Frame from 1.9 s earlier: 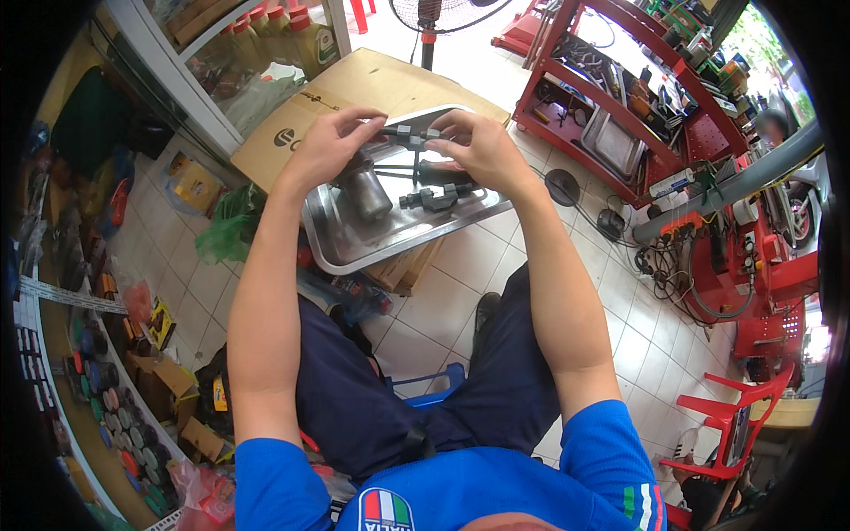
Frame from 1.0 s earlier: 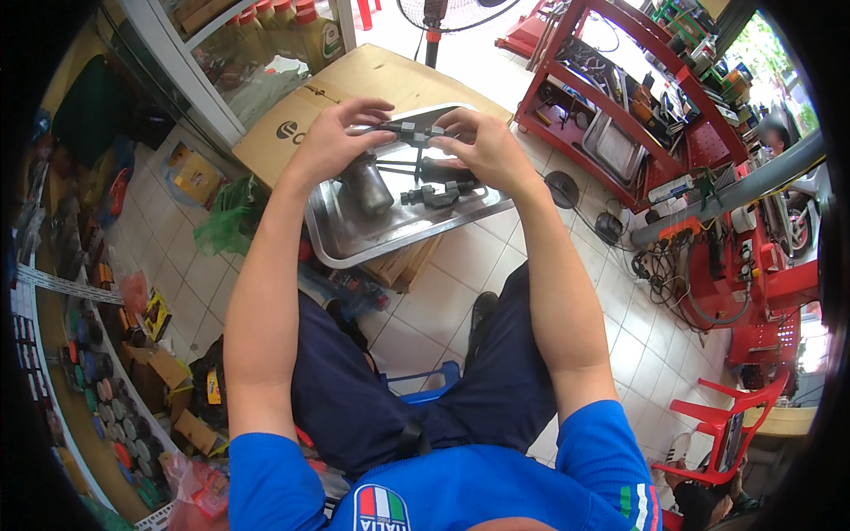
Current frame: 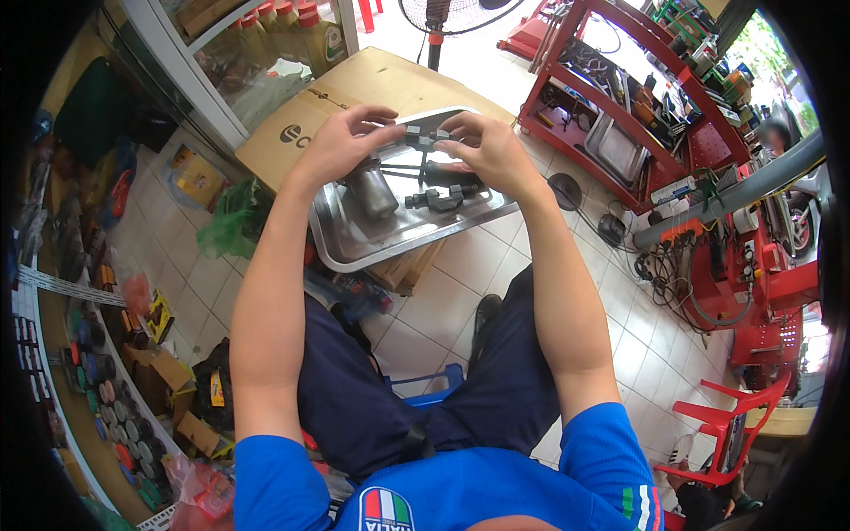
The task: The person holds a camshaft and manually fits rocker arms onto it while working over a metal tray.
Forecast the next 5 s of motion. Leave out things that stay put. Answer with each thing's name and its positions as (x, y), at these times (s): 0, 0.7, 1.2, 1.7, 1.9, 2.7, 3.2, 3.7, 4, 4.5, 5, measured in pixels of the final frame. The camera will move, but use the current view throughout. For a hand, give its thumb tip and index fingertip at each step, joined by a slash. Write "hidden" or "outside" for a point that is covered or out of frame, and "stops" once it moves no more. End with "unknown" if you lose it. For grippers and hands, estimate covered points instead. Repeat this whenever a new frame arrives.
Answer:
left hand: (397, 130)/(394, 116) (390, 124)/(391, 123) (400, 145)/(400, 129) (391, 148)/(387, 134) (394, 138)/(389, 123) (388, 126)/(387, 133) (375, 138)/(377, 133) (387, 142)/(386, 138) (391, 134)/(386, 130) (403, 152)/(404, 143) (402, 157)/(407, 130)

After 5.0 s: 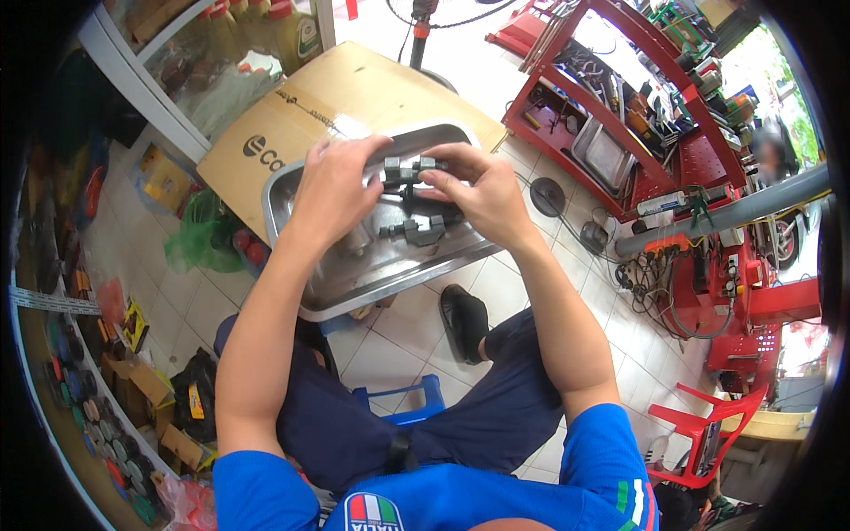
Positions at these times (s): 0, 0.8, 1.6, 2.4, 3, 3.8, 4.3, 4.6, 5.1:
left hand: (378, 179)/(385, 147) (389, 193)/(392, 168) (384, 192)/(386, 167) (388, 191)/(388, 168) (388, 189)/(389, 153) (387, 188)/(387, 145) (386, 183)/(384, 143) (384, 183)/(379, 141) (382, 184)/(378, 139)
right hand: (427, 176)/(424, 159) (428, 183)/(427, 158) (430, 169)/(432, 142) (433, 178)/(435, 140) (443, 149)/(437, 143) (424, 159)/(422, 170) (428, 161)/(423, 156) (424, 159)/(421, 165) (420, 162)/(421, 173)

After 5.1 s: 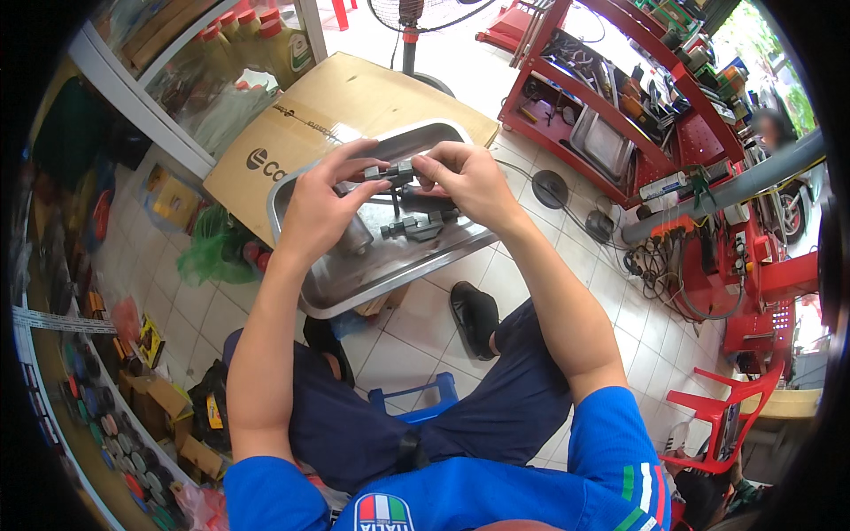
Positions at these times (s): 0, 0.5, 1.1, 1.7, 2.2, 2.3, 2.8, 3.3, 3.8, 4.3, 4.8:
right hand: (414, 161)/(416, 172) (411, 166)/(416, 164) (422, 158)/(418, 155) (424, 158)/(419, 151) (418, 165)/(418, 163) (423, 164)/(420, 154) (422, 163)/(423, 159) (426, 158)/(423, 150) (413, 180)/(417, 162) stops

